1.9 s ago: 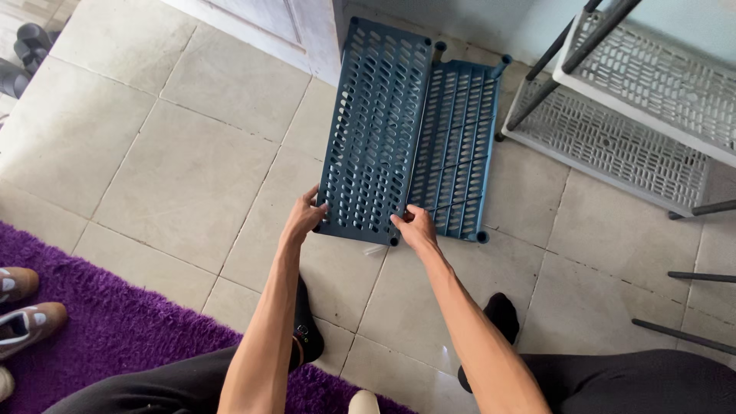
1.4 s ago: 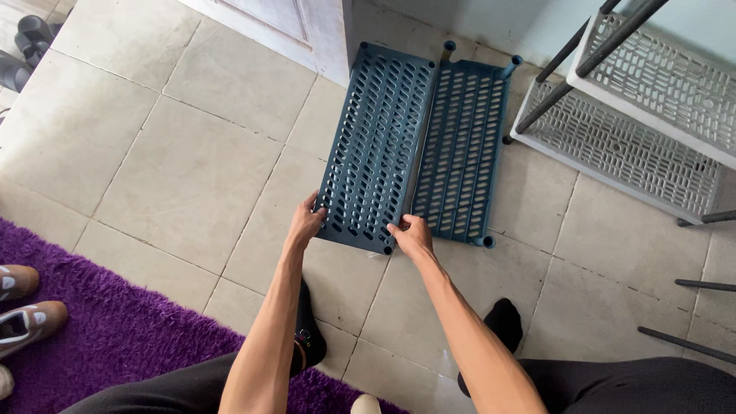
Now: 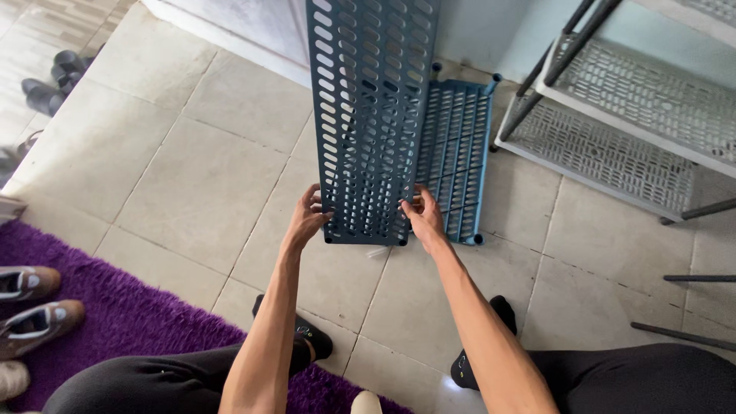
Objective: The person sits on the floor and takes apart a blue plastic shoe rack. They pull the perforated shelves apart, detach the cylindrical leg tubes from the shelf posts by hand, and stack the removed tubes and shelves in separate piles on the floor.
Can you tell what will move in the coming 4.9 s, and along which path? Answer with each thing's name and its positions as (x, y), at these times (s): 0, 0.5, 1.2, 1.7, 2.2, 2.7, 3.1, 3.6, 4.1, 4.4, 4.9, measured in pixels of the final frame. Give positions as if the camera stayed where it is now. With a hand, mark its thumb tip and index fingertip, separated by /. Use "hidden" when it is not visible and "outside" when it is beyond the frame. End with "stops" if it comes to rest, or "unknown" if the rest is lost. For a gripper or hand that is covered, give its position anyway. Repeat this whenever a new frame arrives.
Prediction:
blue perforated plastic shelf: (370, 103) (287, 147) (291, 161) (288, 160) stops
blue perforated shelf with short legs: (451, 159) (451, 159) (451, 159) (451, 159) (451, 159) (451, 159) (452, 153) (455, 151) (470, 151) (475, 156) (488, 143)
left hand: (330, 217)/(327, 189) (292, 229)/(285, 211) (265, 215)/(253, 195) (278, 197)/(252, 182) (362, 174)/(354, 160) (427, 196)/(426, 184) (419, 227)/(420, 209) (422, 225)/(425, 218) (449, 190)/(439, 188) (465, 182)/(457, 189) (454, 172)/(451, 165)
right hand: (403, 203)/(407, 188) (352, 192)/(351, 169) (328, 200)/(330, 183) (341, 196)/(342, 182) (401, 196)/(405, 181) (482, 224)/(487, 208) (474, 247)/(479, 225) (479, 239)/(484, 226) (472, 246)/(489, 217) (470, 235)/(480, 211) (521, 215)/(528, 212)

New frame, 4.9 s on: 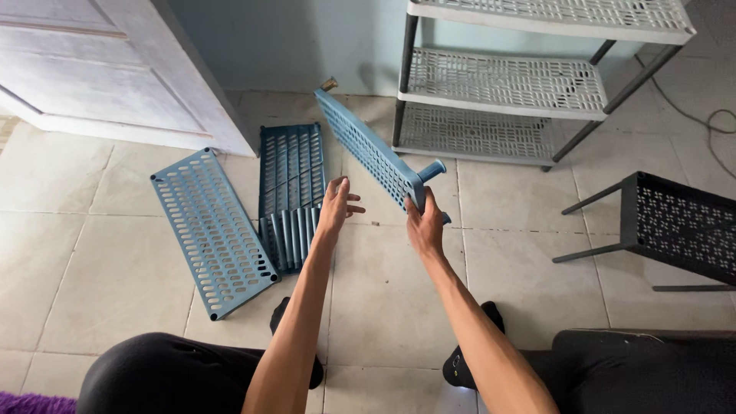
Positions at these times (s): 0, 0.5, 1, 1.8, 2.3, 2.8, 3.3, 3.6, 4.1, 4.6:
blue perforated shelf with short legs: (370, 152) (392, 164) (404, 180) (419, 186) (440, 197) (442, 203) (448, 209) stops
left hand: (345, 181)/(346, 177) (378, 191)/(376, 185) (394, 200)/(379, 191) (402, 204)/(394, 199) (391, 224)/(390, 199) (399, 245)/(396, 218) (344, 230)/(343, 213) (301, 222)/(302, 209) (288, 227)/(287, 213) (290, 228)/(289, 214)
right hand: (406, 197)/(413, 194) (456, 192)/(465, 180) (473, 208)/(478, 202) (468, 223)/(495, 199) (443, 242)/(442, 215) (447, 243)/(446, 219) (388, 233)/(387, 211) (341, 229)/(338, 205) (322, 231)/(321, 205) (312, 236)/(319, 199)

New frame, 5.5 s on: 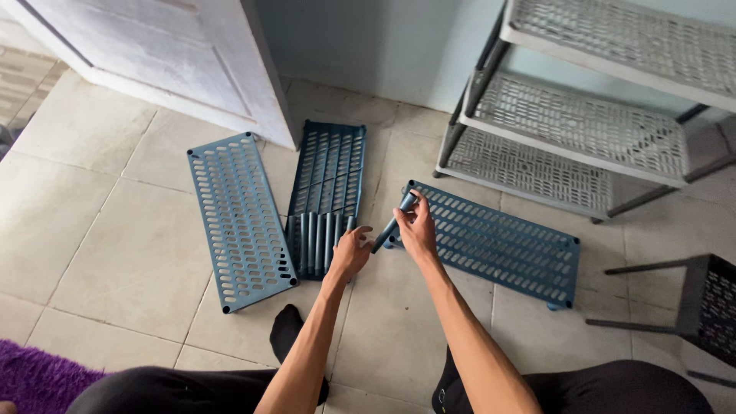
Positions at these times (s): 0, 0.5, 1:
blue cylindrical leg tube: (393, 222) (451, 228) (476, 253)
left hand: (372, 243)/(370, 229) (420, 253)/(419, 245) (411, 247)/(414, 239)
right hand: (395, 209)/(411, 190) (445, 231)/(445, 227) (475, 245)/(469, 252)

